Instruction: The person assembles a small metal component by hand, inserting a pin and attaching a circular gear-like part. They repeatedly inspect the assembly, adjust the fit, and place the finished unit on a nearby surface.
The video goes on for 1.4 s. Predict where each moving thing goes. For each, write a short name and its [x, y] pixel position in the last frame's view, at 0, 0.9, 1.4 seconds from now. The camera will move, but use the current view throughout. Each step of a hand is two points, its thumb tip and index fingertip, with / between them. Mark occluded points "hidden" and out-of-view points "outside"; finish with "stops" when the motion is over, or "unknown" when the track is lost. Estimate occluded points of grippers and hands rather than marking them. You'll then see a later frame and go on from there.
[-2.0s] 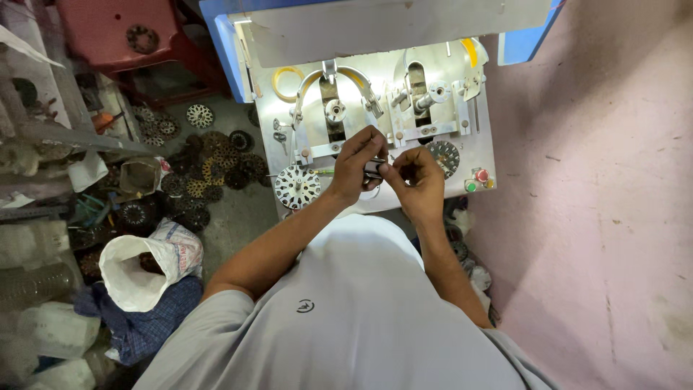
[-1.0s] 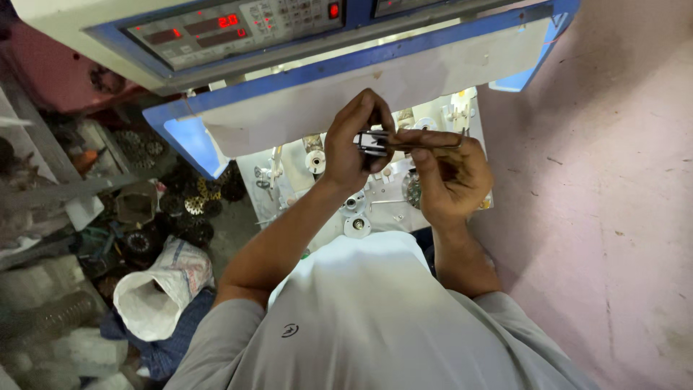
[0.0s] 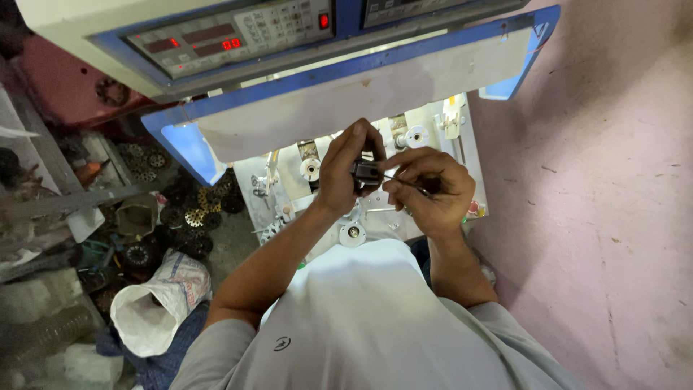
small steel forked guide block: [367, 171] [436, 107] [440, 97]
thin L-shaped hex key: [403, 182] [478, 118] [483, 113]
left hand: [355, 124]/[376, 149] [425, 66]/[442, 91] [428, 56]/[447, 80]
right hand: [387, 181]/[403, 169] [460, 119]/[472, 106] [473, 99]/[471, 96]

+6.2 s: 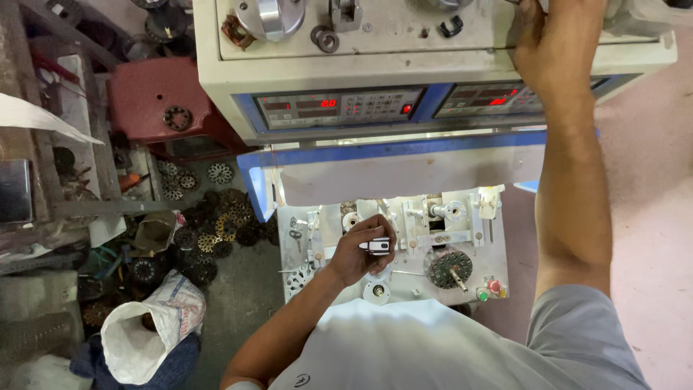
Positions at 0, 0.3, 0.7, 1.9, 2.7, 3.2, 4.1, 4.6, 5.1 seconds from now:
small steel forked guide block: [377, 247] [372, 234] [375, 247] [373, 299] [381, 288] [378, 278] [373, 281] [361, 216] [362, 171]
left hand: [380, 226]/[386, 236] [376, 211]/[380, 223] [377, 212]/[385, 240] [383, 256]/[384, 284] [380, 269]/[383, 260] [382, 263]/[386, 257] [382, 264]/[386, 258] [359, 196]/[358, 191] [357, 158]/[354, 151]

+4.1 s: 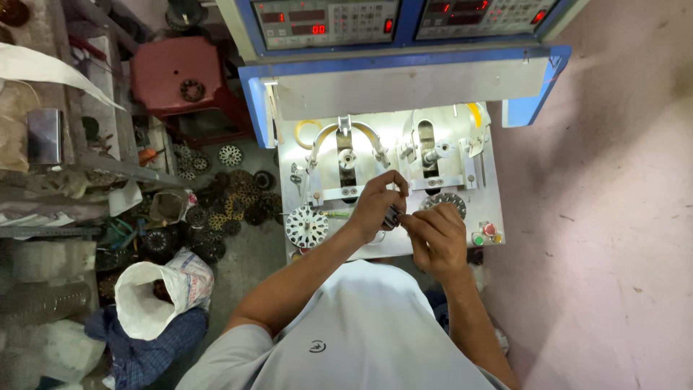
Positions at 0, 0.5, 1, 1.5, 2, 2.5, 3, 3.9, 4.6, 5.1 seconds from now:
small steel forked guide block: [391, 217] [372, 150] [368, 102] [367, 96] [374, 109] [373, 103] [370, 108] [399, 175] [396, 172] [413, 196]
left hand: [398, 199]/[402, 192] [368, 130]/[367, 125] [362, 92]/[358, 84] [363, 91]/[357, 84] [367, 104]/[360, 102] [368, 95]/[363, 91] [362, 95]/[362, 82] [396, 140]/[405, 155] [380, 130]/[411, 167] [414, 167]/[431, 185]
right hand: [407, 222]/[403, 217] [376, 163]/[381, 162] [385, 117]/[381, 108] [373, 102]/[376, 89] [381, 136]/[380, 125] [380, 117]/[383, 105] [387, 111]/[385, 101] [409, 186]/[414, 186] [419, 197]/[436, 187] [416, 203]/[427, 187]

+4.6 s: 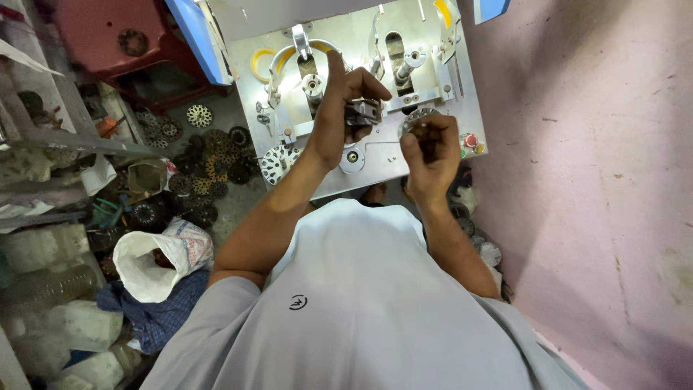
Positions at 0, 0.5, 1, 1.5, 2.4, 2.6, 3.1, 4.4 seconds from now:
small steel forked guide block: [364, 113] [389, 138] [387, 139] [419, 152] [504, 181] [493, 185] [523, 175] [507, 185]
dark slotted stator disc with shaft: [418, 122] [418, 122] [418, 122] [418, 122] [432, 131] [436, 130] [468, 149] [488, 149]
left hand: [333, 62]/[381, 102] [384, 102]/[408, 120] [384, 115]/[397, 134] [411, 136]/[413, 132] [447, 135]/[457, 114] [457, 131]/[455, 117] [502, 140]/[507, 121] [514, 142]/[498, 126]
right hand: [397, 137]/[415, 121] [396, 145]/[404, 123] [467, 119]/[466, 113] [434, 152]/[436, 130] [502, 185]/[509, 174] [493, 190]/[502, 180] [521, 184]/[537, 165] [490, 186]/[531, 174]

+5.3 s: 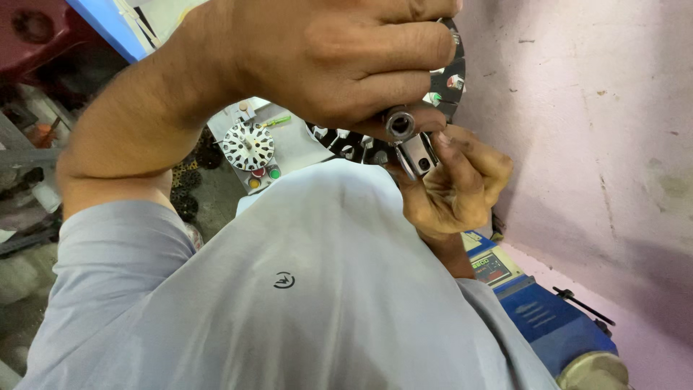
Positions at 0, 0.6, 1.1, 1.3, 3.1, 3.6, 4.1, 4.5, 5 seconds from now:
small steel forked guide block: [417, 155] [400, 185] [398, 214] [388, 206] [369, 12] [381, 27] [390, 28] [472, 78] [525, 128]
dark slotted stator disc with shaft: [395, 97] [386, 111] [387, 112] [374, 109] outside [331, 12] [339, 15] [350, 45] [407, 82]
left hand: [426, 129]/[400, 75] [417, 158]/[369, 98] [413, 192]/[380, 126] [401, 175]/[351, 120] outside outside outside [374, 2]/[345, 19] [426, 83]/[407, 77]
right hand: [388, 156]/[441, 142] [371, 169]/[413, 167] [379, 187]/[378, 203] [370, 192]/[366, 207] [357, 40]/outside [369, 53]/[378, 6] [379, 50]/[387, 10] [465, 93]/[479, 55] [528, 152]/[541, 106]

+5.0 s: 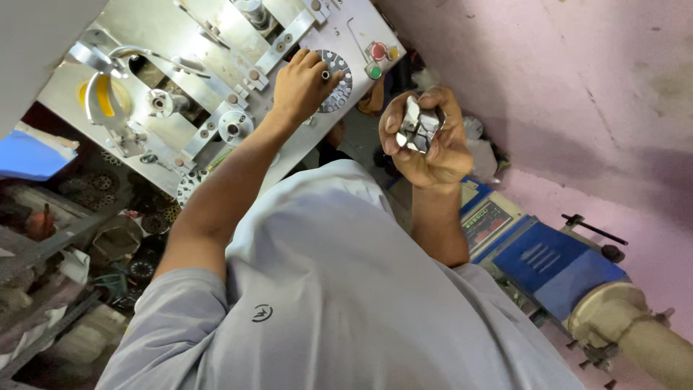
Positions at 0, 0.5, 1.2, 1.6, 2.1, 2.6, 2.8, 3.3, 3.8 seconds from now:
small steel forked guide block: [419, 127] [443, 125] [429, 116] [418, 122] [377, 97] [348, 62] [338, 71] [235, 89] [124, 74]
dark slotted stator disc with shaft: [324, 81] [317, 76] [312, 81] [303, 82] [300, 82] [290, 65] stops
left hand: [342, 76]/[323, 76] [336, 75]/[316, 73] [323, 81]/[307, 73] [309, 86]/[290, 84] [301, 87]/[286, 84] [294, 85]/[281, 78] [283, 82]/[271, 75] [224, 91]/[224, 71] [92, 56]/[131, 56]
right hand: [432, 149]/[425, 100] [461, 145]/[444, 98] [452, 130]/[426, 89] [445, 130]/[413, 95] [408, 105]/[365, 64] [383, 73]/[348, 34] [372, 86]/[340, 39] [253, 99]/[249, 83] [134, 91]/[133, 74]

